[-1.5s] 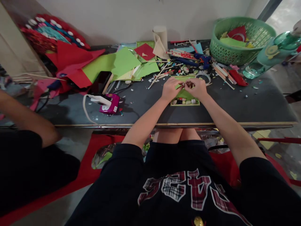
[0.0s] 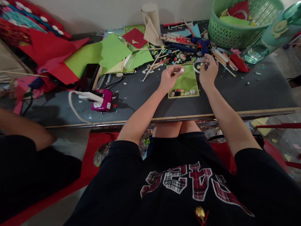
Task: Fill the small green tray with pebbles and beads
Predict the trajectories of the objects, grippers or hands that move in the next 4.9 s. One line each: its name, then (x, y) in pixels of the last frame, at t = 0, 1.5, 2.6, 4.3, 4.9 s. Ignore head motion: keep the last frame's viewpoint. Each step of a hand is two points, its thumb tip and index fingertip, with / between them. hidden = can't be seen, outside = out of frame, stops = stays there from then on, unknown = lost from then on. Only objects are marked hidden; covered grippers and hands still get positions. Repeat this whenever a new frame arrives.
small white pebble: (182, 70) (185, 90) hidden hidden hidden
left hand: (182, 71)/(183, 68) (181, 71)/(181, 71) (181, 75)/(181, 76) (178, 78)/(181, 77) (173, 73)/(174, 75)
right hand: (193, 64)/(191, 64) (184, 93)/(187, 92) (177, 90)/(182, 86) (183, 91)/(184, 89) (180, 92)/(182, 92)

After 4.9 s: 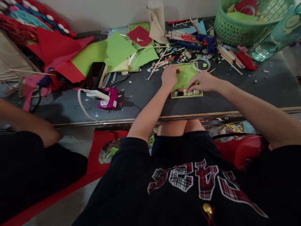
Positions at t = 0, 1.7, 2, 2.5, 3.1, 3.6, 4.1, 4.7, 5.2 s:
right hand: (186, 91)/(187, 90) (178, 75)/(176, 64) (180, 82)/(179, 70) (182, 83)/(179, 71) (198, 68)/(197, 67) (196, 66)/(194, 69) (200, 64)/(196, 62) stops

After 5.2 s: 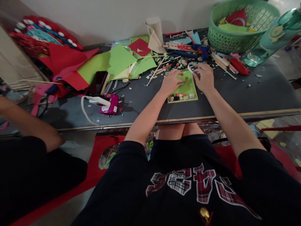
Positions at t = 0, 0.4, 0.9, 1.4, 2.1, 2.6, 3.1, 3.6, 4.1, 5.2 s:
left hand: (185, 82)/(185, 83) (168, 68)/(168, 71) (148, 72)/(153, 70) (150, 76)/(153, 71) (149, 73)/(151, 69) (160, 66)/(159, 63) (179, 79)/(179, 72) (162, 67)/(161, 67) (150, 73)/(151, 75) (151, 79)/(152, 79)
right hand: (193, 72)/(190, 68) (190, 73)/(188, 72) (192, 73)/(191, 73) (192, 73)/(191, 74) (192, 73)/(190, 74) (190, 74)/(191, 73) (182, 81)/(180, 76) (196, 68)/(195, 66) (203, 71)/(204, 68) (204, 72)/(203, 68)

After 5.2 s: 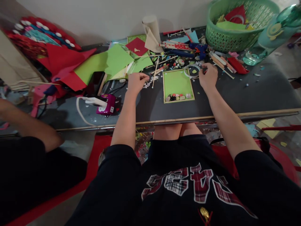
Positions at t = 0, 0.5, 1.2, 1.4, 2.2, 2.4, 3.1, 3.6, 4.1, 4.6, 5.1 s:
thin wooden stick: (155, 73) (155, 73) (154, 61) (173, 70) (176, 69) (175, 70) (174, 70) (176, 71) (173, 71) (173, 72) (180, 59)
left hand: (148, 79)/(149, 79) (154, 77)/(152, 77) (146, 66)/(147, 68) (158, 70)/(160, 72) (161, 65)/(162, 64) (161, 65)/(160, 63) (162, 66)/(159, 68) (164, 70)/(160, 73) (161, 66)/(158, 70) (157, 66)/(156, 68) (160, 68)/(157, 72)
right hand: (201, 71)/(200, 67) (201, 72)/(200, 67) (197, 69)/(196, 66) (188, 71)/(187, 65) (189, 70)/(188, 74) (185, 74)/(185, 76) (187, 73)/(185, 75) (188, 73)/(186, 74) (186, 76)/(184, 77) (183, 78)/(183, 82) (188, 72)/(185, 76)

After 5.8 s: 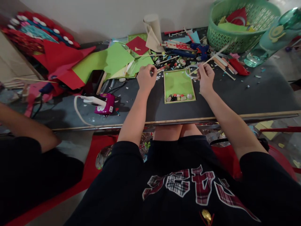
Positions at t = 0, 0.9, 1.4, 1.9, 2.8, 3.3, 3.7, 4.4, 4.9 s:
thin wooden stick: (181, 64) (179, 71) (178, 72) (178, 73) (176, 73) (174, 76) (174, 76) (180, 67) (178, 75)
left hand: (160, 69)/(157, 72) (170, 70)/(170, 69) (166, 69)/(165, 70) (168, 70)/(165, 71) (165, 69)/(163, 71) (163, 69)/(162, 71) (160, 70)/(161, 68) (160, 70)/(158, 71) (167, 73)/(167, 69)

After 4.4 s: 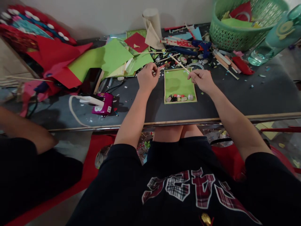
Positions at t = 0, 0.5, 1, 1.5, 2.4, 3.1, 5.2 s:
thin wooden stick: (181, 65) (178, 74) (176, 75) (177, 75) (176, 76) (183, 69) (178, 72)
left hand: (160, 68)/(158, 70) (167, 72)/(167, 67) (166, 71)/(164, 72) (168, 74)/(165, 73) (163, 76)/(162, 78) (137, 59)/(143, 65) (129, 108)/(133, 100)
right hand: (187, 72)/(188, 80) (187, 79)/(185, 82) (185, 80)/(183, 83) (186, 80)/(185, 83) (186, 79)/(184, 80) (193, 74)/(190, 75) (187, 77)/(187, 81)

